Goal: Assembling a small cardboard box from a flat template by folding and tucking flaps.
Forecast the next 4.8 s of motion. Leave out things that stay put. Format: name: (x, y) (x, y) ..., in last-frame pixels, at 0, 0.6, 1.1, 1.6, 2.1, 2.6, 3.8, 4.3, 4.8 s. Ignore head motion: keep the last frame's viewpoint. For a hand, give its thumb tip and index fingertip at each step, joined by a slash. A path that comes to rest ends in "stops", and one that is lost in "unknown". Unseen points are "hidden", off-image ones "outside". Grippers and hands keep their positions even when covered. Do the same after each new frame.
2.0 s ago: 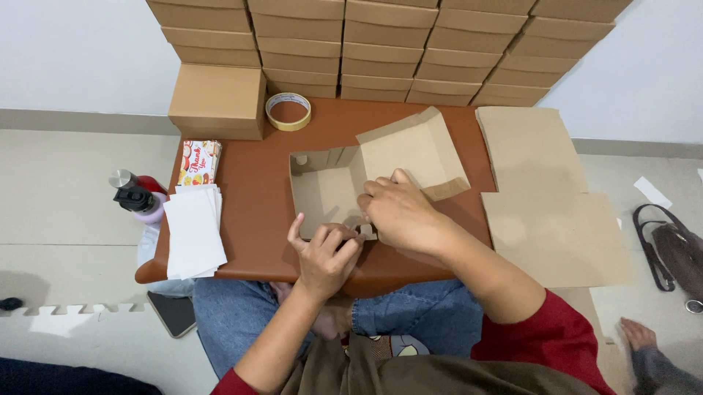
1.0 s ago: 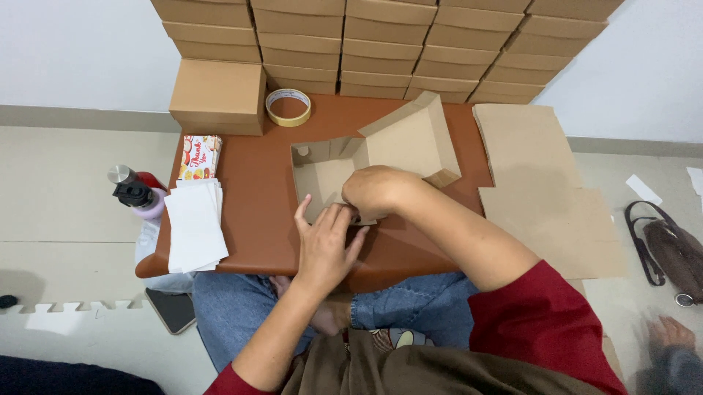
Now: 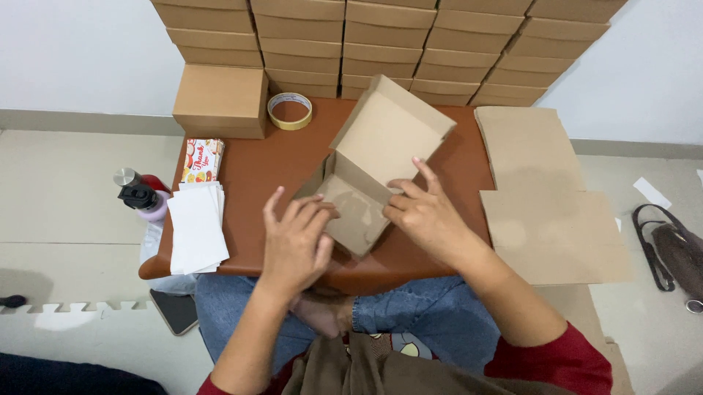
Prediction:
small lidded cardboard box: (371, 173) (376, 173) (368, 184) (362, 185) (361, 185) stops
left hand: (322, 230)/(336, 219) (357, 257)/(372, 238) (357, 216)/(359, 217) (375, 224)/(367, 227) (374, 224)/(366, 226) (373, 222)/(367, 226) (361, 234)/(368, 220) (357, 228)/(372, 217) (294, 235)/(294, 229)
right hand: (389, 211)/(390, 214) (373, 263)/(375, 232) (408, 243)/(400, 240) (378, 245)/(377, 243) (378, 242)/(380, 253) (379, 240)/(381, 252) (381, 228)/(383, 236) (386, 230)/(382, 222) (379, 225)/(373, 226)

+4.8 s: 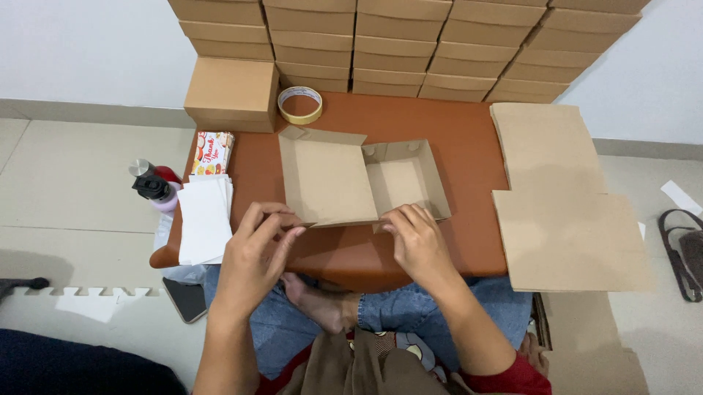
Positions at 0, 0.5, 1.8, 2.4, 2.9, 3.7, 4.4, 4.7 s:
small lidded cardboard box: (365, 182) (369, 180) (376, 178) (376, 172) (352, 215) (392, 187) stops
left hand: (300, 230)/(300, 225) (310, 231)/(314, 225) (332, 215)/(332, 216) (336, 233)/(340, 213) (273, 208)/(313, 208) (403, 238)/(402, 231) (412, 239)/(413, 247) (415, 236)/(411, 248)
right hand: (387, 222)/(381, 222) (348, 230)/(345, 225) (348, 226)/(347, 234) (352, 217)/(351, 222) (409, 251)/(405, 262) (420, 235)/(420, 229) (428, 228)/(425, 230) (426, 231)/(425, 230)

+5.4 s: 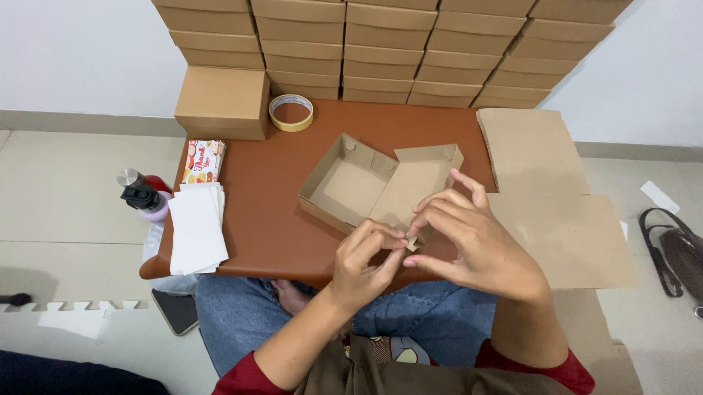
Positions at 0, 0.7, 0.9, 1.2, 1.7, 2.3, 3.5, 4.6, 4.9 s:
small lidded cardboard box: (380, 192) (378, 188) (374, 183) (375, 172) (369, 160) (359, 155) (359, 155) (372, 159) (368, 153)
white paper sheet: (198, 229) (198, 229) (198, 229) (198, 229) (198, 229) (198, 229) (286, 233) (371, 192) (365, 188)
left hand: (405, 240)/(404, 245) (407, 241)/(409, 232) (391, 236)/(384, 230) (325, 247)/(327, 229) (379, 228)/(389, 221) (243, 231)/(247, 213) (255, 237)/(255, 231) (334, 188)/(339, 191) (339, 152)/(329, 147)
right hand: (410, 259)/(413, 236) (420, 239)/(418, 236) (433, 224)/(421, 219) (447, 155)/(450, 162) (396, 235)/(392, 212) (340, 234)/(334, 222) (338, 225)/(337, 226) (375, 203)/(391, 209) (419, 160)/(419, 153)

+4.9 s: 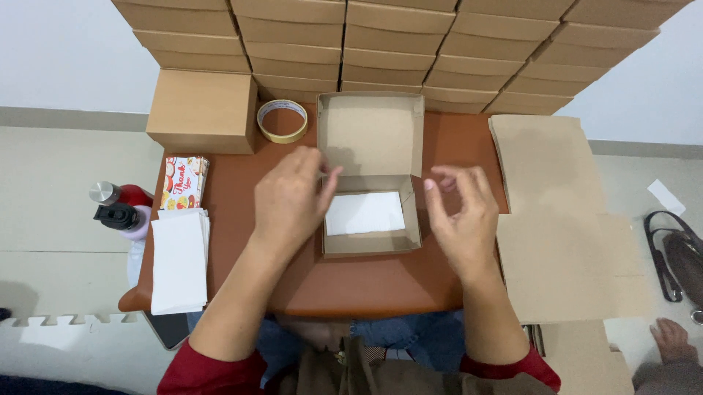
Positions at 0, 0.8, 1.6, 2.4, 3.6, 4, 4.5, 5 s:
small lidded cardboard box: (370, 178) (372, 180) (371, 219) (367, 212) (354, 199) (245, 116) (212, 77) (208, 73)
left hand: (337, 176)/(325, 170) (312, 174)/(315, 168) (306, 233)/(312, 196) (321, 259)/(323, 236) (310, 248)/(303, 226) (180, 167)/(158, 141) (152, 110)/(133, 88) (143, 105)/(126, 83)
right hand: (429, 185)/(429, 177) (428, 174)/(419, 167) (442, 223)/(429, 189) (423, 252)/(418, 228) (395, 245)/(398, 236) (288, 164)/(288, 148) (244, 116)/(237, 100) (240, 115)/(231, 94)

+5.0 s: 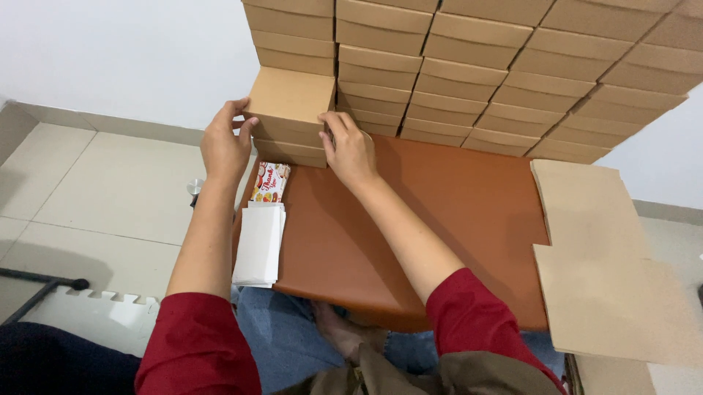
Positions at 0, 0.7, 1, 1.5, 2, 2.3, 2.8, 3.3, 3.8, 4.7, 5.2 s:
small lidded cardboard box: (290, 104) (275, 98) stops
flat cardboard box template: (600, 260) (600, 260) (600, 260) (600, 260) (609, 266) (616, 269) (618, 268) (617, 268) (615, 267) (619, 259) (564, 271)
left hand: (253, 120)/(246, 103) (433, 260)/(424, 225) (438, 266)/(430, 232) (527, 306)/(541, 284) (556, 327)/(574, 308) (581, 314)/(578, 314) (575, 329)/(574, 322) (576, 327)/(572, 321) (573, 328)/(571, 320) (601, 306)/(608, 311) (486, 307)/(502, 312)
right hand: (324, 136)/(321, 119) (451, 271)/(461, 239) (452, 273)/(463, 242) (549, 312)/(564, 293) (582, 333)/(581, 314) (600, 323)/(608, 324) (584, 340)/(602, 328) (605, 351)/(602, 342) (599, 348)/(595, 343) (653, 352)/(666, 332) (610, 365)/(600, 347)

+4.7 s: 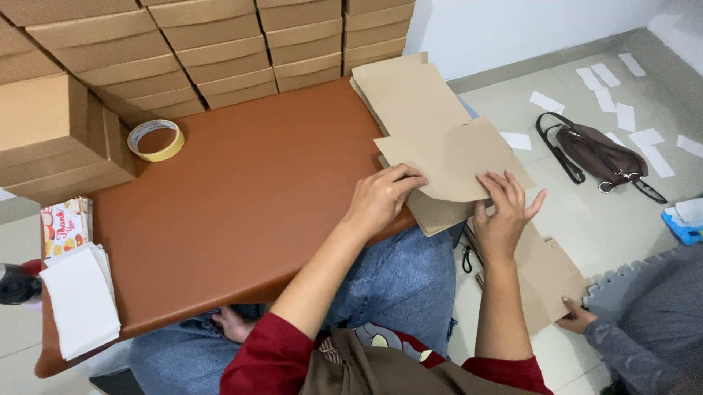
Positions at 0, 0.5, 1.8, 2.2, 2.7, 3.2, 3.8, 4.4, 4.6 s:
flat cardboard box template: (439, 134) (395, 167) (263, 203) (266, 201) (264, 232) (276, 214) (284, 203) stops
left hand: (414, 184)/(423, 186) (320, 237)/(334, 235) (192, 274)/(200, 260) (236, 297)/(196, 257) (181, 299)/(175, 294) (270, 254)/(241, 226) (250, 224)/(216, 204) (295, 281)/(271, 249) (270, 246)/(243, 220)
right hand: (480, 198)/(479, 177) (445, 228)/(428, 218) (205, 320)/(213, 262) (278, 294)/(271, 239) (349, 264)/(339, 247) (310, 244)/(318, 230) (290, 287)/(289, 238) (300, 271)/(289, 240) (304, 265)/(303, 230)

